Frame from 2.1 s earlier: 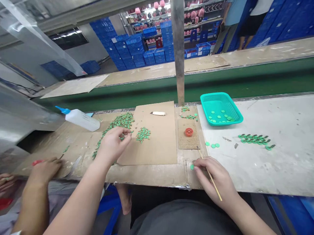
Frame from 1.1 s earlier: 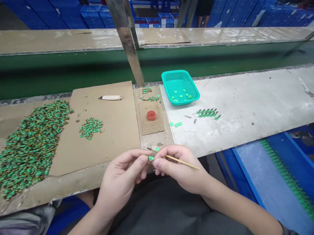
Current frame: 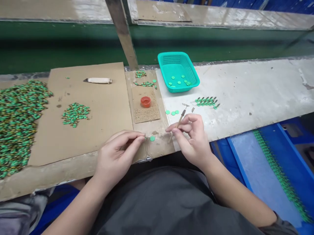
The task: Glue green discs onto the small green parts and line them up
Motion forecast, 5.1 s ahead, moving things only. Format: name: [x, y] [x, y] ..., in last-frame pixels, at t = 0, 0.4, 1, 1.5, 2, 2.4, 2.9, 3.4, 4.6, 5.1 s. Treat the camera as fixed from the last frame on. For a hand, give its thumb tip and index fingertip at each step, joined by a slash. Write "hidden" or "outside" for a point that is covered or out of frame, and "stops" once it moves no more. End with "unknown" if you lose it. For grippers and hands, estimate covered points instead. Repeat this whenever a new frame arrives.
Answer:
thin wooden glue applicator: [179, 122] [174, 127] [178, 125] [178, 126] [179, 124] [170, 127] [165, 126] [175, 123] [162, 126] [189, 122]
small green and gold part: [147, 138] [151, 136] [152, 136] [154, 137] [155, 138] [155, 139] [155, 139] [155, 138] hidden [154, 139]
left hand: [142, 137]/[144, 139] [149, 135]/[150, 136] [151, 135]/[151, 136] [154, 137]/[154, 139] [154, 138]/[153, 139] [154, 137]/[153, 138] [154, 138]/[154, 140] [153, 138]/[154, 139] [154, 139]/[152, 140] [152, 141]/[157, 135]
right hand: [174, 130]/[178, 125] [168, 133]/[165, 136] [170, 131]/[167, 135] [170, 132]/[166, 137] [166, 133]/[167, 137] [158, 136]/[156, 138] [154, 136]/[151, 136] [161, 132]/[163, 138] [153, 137]/[152, 141] [168, 130]/[170, 138]

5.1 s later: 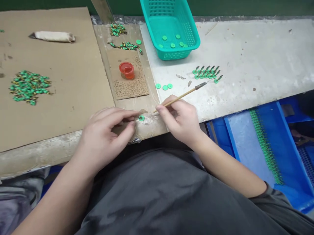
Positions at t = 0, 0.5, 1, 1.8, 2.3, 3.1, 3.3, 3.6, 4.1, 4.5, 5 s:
thin wooden glue applicator: [182, 96] [178, 107] [178, 110] [227, 124] [232, 122] [210, 94] [212, 126] [179, 94] [147, 43] [113, 31] [113, 37]
small green and gold part: [139, 118] [134, 117] [129, 117] hidden hidden hidden hidden hidden hidden hidden hidden
flat green disc: [142, 118] [139, 125] [137, 127] hidden hidden hidden hidden hidden hidden hidden hidden
flat green disc: [158, 86] [158, 86] [158, 86] hidden hidden hidden [130, 114] [124, 115] [130, 117] stops
left hand: [136, 121]/[143, 114] [132, 107]/[136, 117] [134, 101]/[133, 122] [215, 71]/[212, 75] [220, 53]/[212, 57] [148, 99]/[145, 104] [126, 112]/[126, 118] [120, 124]/[129, 120] [125, 133]/[136, 123] [123, 133]/[133, 123] [124, 132]/[133, 123]
right hand: [155, 107]/[158, 117] [157, 113]/[158, 121] [159, 115]/[157, 123] [216, 122]/[211, 128] [224, 120]/[218, 126] [220, 127]/[195, 109] [213, 142]/[181, 118] [180, 78]/[163, 94] [123, 33]/[140, 59] [91, 33]/[119, 58] [96, 40]/[119, 60]

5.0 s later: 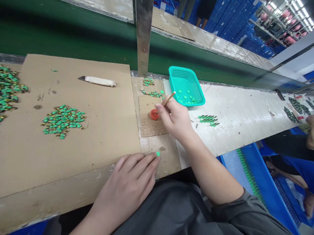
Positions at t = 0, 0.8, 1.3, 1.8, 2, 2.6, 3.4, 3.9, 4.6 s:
thin wooden glue applicator: [166, 102] [187, 154] [182, 157] [181, 155] [182, 155] [170, 99] [167, 100] [179, 107] [183, 151]
right hand: [156, 104]/[163, 113] [171, 155]/[170, 158] [166, 158]/[167, 163] [164, 156]/[167, 162] [165, 157]/[167, 161] [161, 100]/[164, 110] [158, 102]/[162, 110] [168, 111]/[169, 119] [168, 155]/[170, 161]

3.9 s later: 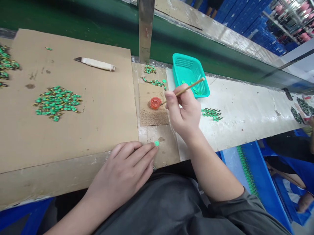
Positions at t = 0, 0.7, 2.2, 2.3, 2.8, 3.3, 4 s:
thin wooden glue applicator: [182, 92] [182, 142] [196, 141] [187, 148] [174, 154] [171, 161] [178, 168]
left hand: [151, 159]/[160, 150] [152, 160]/[161, 150] [152, 158]/[160, 148] [153, 158]/[160, 148] [150, 162]/[161, 153] outside [71, 158]/[72, 156]
right hand: [169, 95]/[169, 106] [166, 144]/[168, 151] [185, 139]/[177, 142] [180, 144]/[174, 147] [163, 150]/[158, 154] [158, 159]/[159, 161] [159, 161]/[155, 165]

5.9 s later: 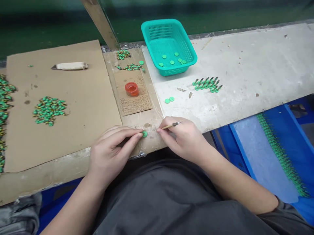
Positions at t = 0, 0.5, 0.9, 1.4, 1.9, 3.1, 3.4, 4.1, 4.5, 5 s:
thin wooden glue applicator: [171, 125] [170, 124] [163, 122] [153, 129] [159, 114] [153, 116] [138, 110] [166, 124] [164, 122] [156, 118]
right hand: [157, 129]/[160, 137] [152, 131]/[157, 140] [146, 133]/[149, 141] [140, 136]/[142, 143] [147, 129]/[151, 134] [143, 133]/[144, 139] [142, 132]/[147, 137] [147, 135]/[149, 139] [145, 135]/[147, 139] [142, 133]/[146, 139]

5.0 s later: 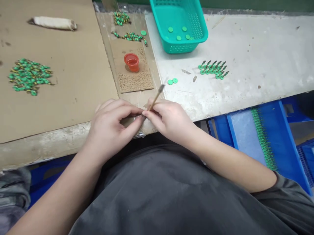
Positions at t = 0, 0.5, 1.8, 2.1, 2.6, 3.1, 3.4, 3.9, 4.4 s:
thin wooden glue applicator: [157, 97] [193, 104] [223, 114] [237, 118] [244, 117] [254, 115] [264, 113] [212, 88] [180, 60]
flat green disc: [146, 113] [146, 113] [203, 81] hidden hidden hidden hidden hidden hidden
small green and gold part: [143, 113] [143, 111] [205, 73] hidden hidden hidden hidden hidden hidden
flat green disc: [175, 80] [175, 80] hidden hidden hidden hidden hidden [139, 110] [138, 108]
left hand: [141, 114]/[142, 115] [141, 114]/[143, 114] [207, 74]/[199, 78] [218, 66]/[214, 69] [215, 39]/[203, 42] [175, 78]/[175, 79] [162, 91]/[159, 95] [136, 111]/[139, 107] [134, 122]/[143, 117]
right hand: [142, 111]/[145, 119] [166, 111]/[166, 118] [204, 112]/[201, 117] [222, 114]/[218, 121] [240, 113]/[230, 117] unknown

